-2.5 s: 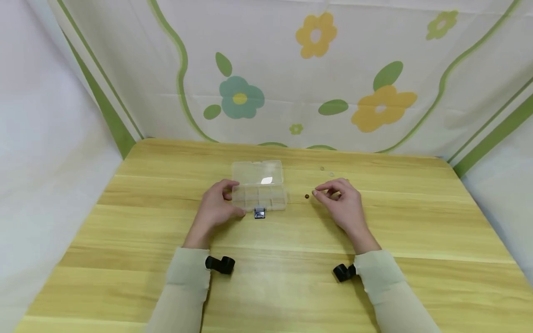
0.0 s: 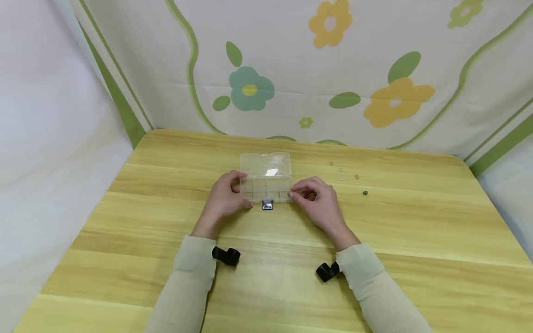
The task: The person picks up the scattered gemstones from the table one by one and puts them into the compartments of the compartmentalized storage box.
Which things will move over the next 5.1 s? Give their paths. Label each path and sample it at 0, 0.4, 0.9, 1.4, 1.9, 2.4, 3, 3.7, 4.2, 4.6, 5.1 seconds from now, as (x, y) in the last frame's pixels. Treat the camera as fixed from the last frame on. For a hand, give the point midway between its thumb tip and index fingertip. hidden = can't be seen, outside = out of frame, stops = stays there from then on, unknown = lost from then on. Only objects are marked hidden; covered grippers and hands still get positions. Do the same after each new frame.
dark red gemstone: (314, 191) (314, 191) (314, 191) (314, 191) (314, 191) (315, 192) (314, 191) (315, 190) (314, 186) (308, 183) (298, 182)
right hand: (291, 193) (291, 193) (294, 191) (329, 182) (327, 188) (318, 191) (317, 191) (317, 192) (317, 187) (310, 184) (300, 184)

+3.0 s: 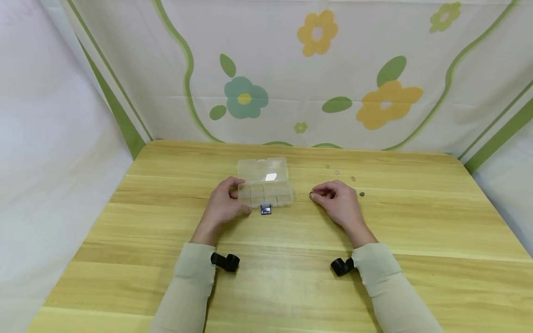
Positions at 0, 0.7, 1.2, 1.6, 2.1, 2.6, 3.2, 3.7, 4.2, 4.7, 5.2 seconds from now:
dark red gemstone: (311, 193) (311, 193) (310, 189) (305, 186) (295, 185) (291, 185) (289, 185) (289, 185) (282, 190) stops
right hand: (313, 194) (313, 194) (313, 190) (306, 187) (296, 187) (291, 186) (290, 186) (290, 186) (289, 186) (292, 186) (313, 182)

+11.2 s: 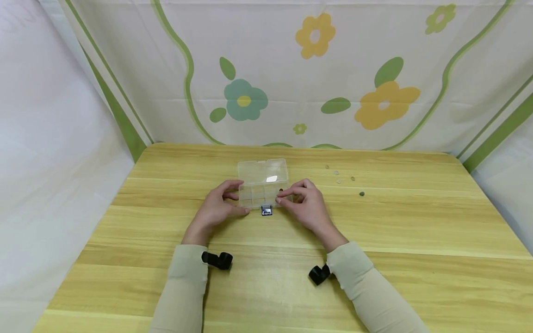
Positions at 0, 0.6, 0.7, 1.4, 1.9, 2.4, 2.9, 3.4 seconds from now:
right hand: (278, 199) (277, 199) (278, 199) (278, 199) (282, 197) (314, 181) (352, 176) (367, 182)

